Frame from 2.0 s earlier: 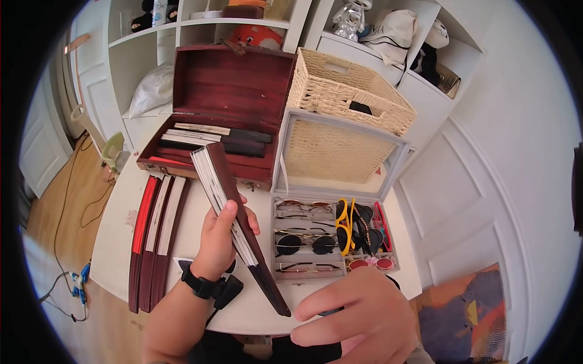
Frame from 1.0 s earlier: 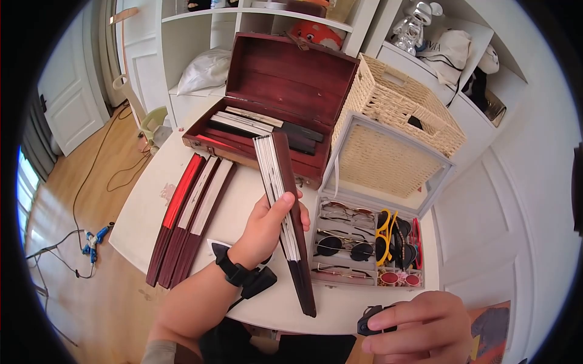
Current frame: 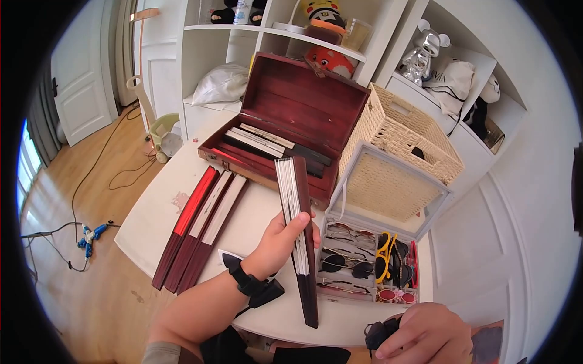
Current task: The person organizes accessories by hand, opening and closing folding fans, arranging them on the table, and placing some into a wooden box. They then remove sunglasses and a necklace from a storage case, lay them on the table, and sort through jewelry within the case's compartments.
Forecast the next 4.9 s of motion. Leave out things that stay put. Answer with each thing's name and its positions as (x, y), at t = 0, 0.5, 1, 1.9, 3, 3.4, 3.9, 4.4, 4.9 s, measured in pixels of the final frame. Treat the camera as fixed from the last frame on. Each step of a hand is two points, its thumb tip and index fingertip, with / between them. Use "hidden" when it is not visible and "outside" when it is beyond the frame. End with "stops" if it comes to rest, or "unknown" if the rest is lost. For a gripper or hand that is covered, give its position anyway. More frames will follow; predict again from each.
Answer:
right hand: outside outside outside (414, 349)/(418, 345) outside outside (325, 253)/(314, 238) (351, 238)/(345, 243) (316, 270)/(325, 242)

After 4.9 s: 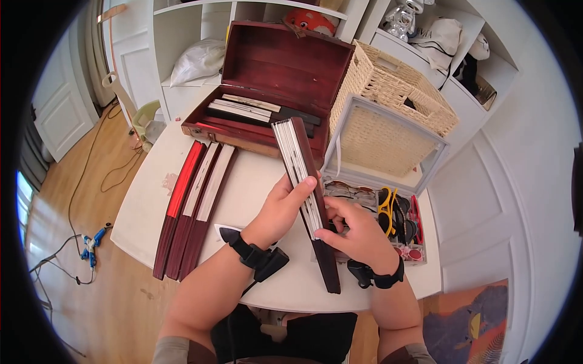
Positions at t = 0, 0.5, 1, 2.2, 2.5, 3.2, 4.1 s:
white folding fan with dark red wooden ribs: (311, 205) (318, 205) (321, 206) (321, 216) (316, 226) (317, 231) (317, 239)
left hand: (307, 176)/(317, 175) (318, 189)/(324, 177) (323, 193)/(327, 180) (318, 184)/(323, 183) (321, 191)/(325, 184) (326, 198)/(329, 196) (317, 185)/(321, 182)
right hand: (319, 231)/(325, 201) (330, 221)/(329, 210) (326, 226)/(331, 221) (326, 224)/(330, 223) (320, 232)/(326, 231) stops

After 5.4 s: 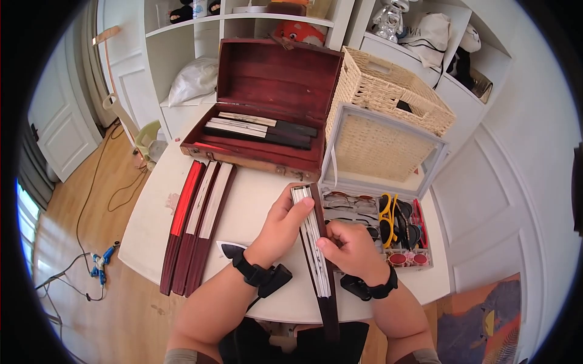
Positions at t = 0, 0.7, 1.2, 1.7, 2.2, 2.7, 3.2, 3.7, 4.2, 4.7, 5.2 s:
left hand: (306, 198)/(311, 194) (313, 204)/(319, 201) (319, 211)/(326, 213) (320, 209)/(326, 217) (316, 207)/(325, 217) (317, 206)/(324, 215) (313, 202)/(328, 201) (310, 198)/(327, 203) stops
right hand: (316, 243)/(326, 243) (312, 250)/(326, 248) (314, 247)/(326, 247) (316, 242)/(324, 244) (322, 239)/(327, 243) (328, 234)/(332, 241) (327, 234)/(331, 241) (331, 234)/(333, 240) (366, 245)/(362, 240) (346, 249)/(343, 248) (347, 243)/(350, 249)

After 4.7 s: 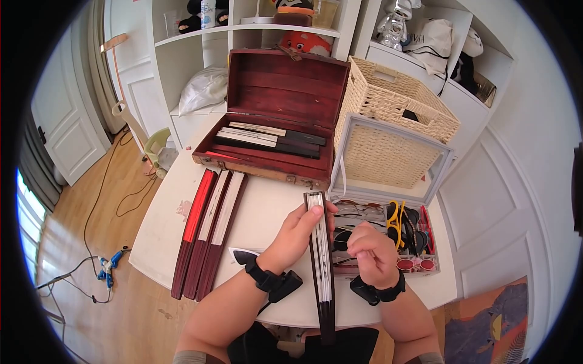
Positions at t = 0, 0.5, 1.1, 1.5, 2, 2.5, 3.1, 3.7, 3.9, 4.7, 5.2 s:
left hand: (317, 203)/(334, 211) (318, 203)/(334, 211) (317, 203)/(334, 211) (313, 200)/(330, 209) (315, 203)/(330, 211) (318, 205)/(333, 212) (317, 205)/(333, 212) (319, 207)/(333, 212) (321, 208)/(334, 212) (309, 200)/(326, 199) (327, 210)/(320, 198)
right hand: (355, 255)/(352, 253) (355, 249)/(359, 254) (356, 248)/(359, 253) (337, 241)/(335, 239) (323, 255)/(332, 247) (324, 253)/(332, 247) (323, 251)/(332, 248) (323, 250)/(331, 249) (324, 250)/(332, 250) (322, 255)/(337, 250) (319, 263)/(339, 258)

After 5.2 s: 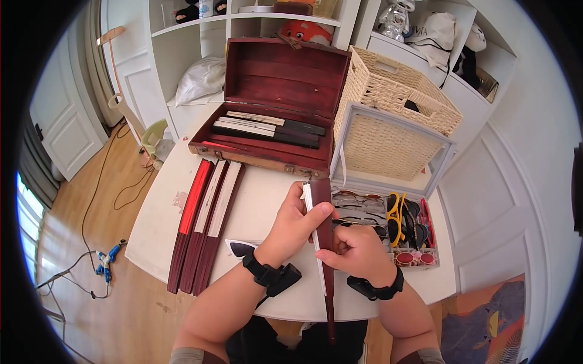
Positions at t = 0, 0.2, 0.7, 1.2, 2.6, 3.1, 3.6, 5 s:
white folding fan with dark red wooden ribs: (324, 255) (328, 254) (327, 254) (334, 248) (329, 247) (328, 250) (327, 252) (323, 257)
left hand: (326, 201)/(319, 188) (323, 199)/(322, 188) (324, 198)/(326, 186) (316, 196)/(321, 183) (309, 191)/(316, 180) (311, 192)/(318, 182) stops
right hand: (318, 256)/(339, 251) (320, 249)/(333, 245) (325, 242)/(339, 243) (333, 235)/(340, 237) (346, 223)/(335, 202) (344, 227)/(338, 192) (340, 230)/(336, 194) (330, 233)/(332, 198)

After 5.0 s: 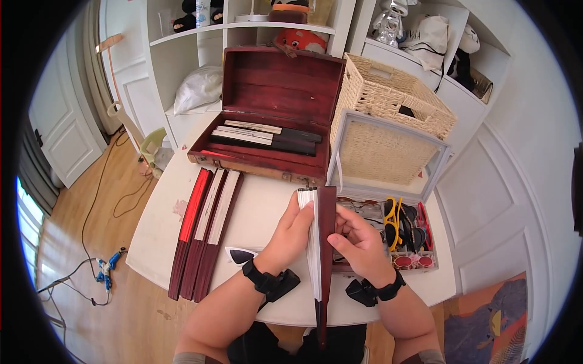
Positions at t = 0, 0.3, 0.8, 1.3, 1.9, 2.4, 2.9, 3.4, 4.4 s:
white folding fan with dark red wooden ribs: (321, 262) (319, 263) (318, 264) (316, 265) (303, 265) (292, 246) (295, 241) (297, 228) (283, 224)
left hand: (309, 202)/(320, 192) (306, 198)/(320, 193) (309, 198)/(320, 191) (308, 198)/(321, 193) (309, 201)/(311, 190) (263, 179)/(274, 179) (244, 176)/(267, 183) (250, 182)/(292, 179) (246, 190)/(300, 212)
right hand: (327, 239)/(328, 204) (326, 240)/(331, 203) (330, 233)/(330, 208) (331, 234)/(329, 215) (325, 245)/(326, 225) (305, 285)/(309, 263) (310, 283)/(303, 245) (313, 271)/(306, 246) (306, 278)/(306, 260)

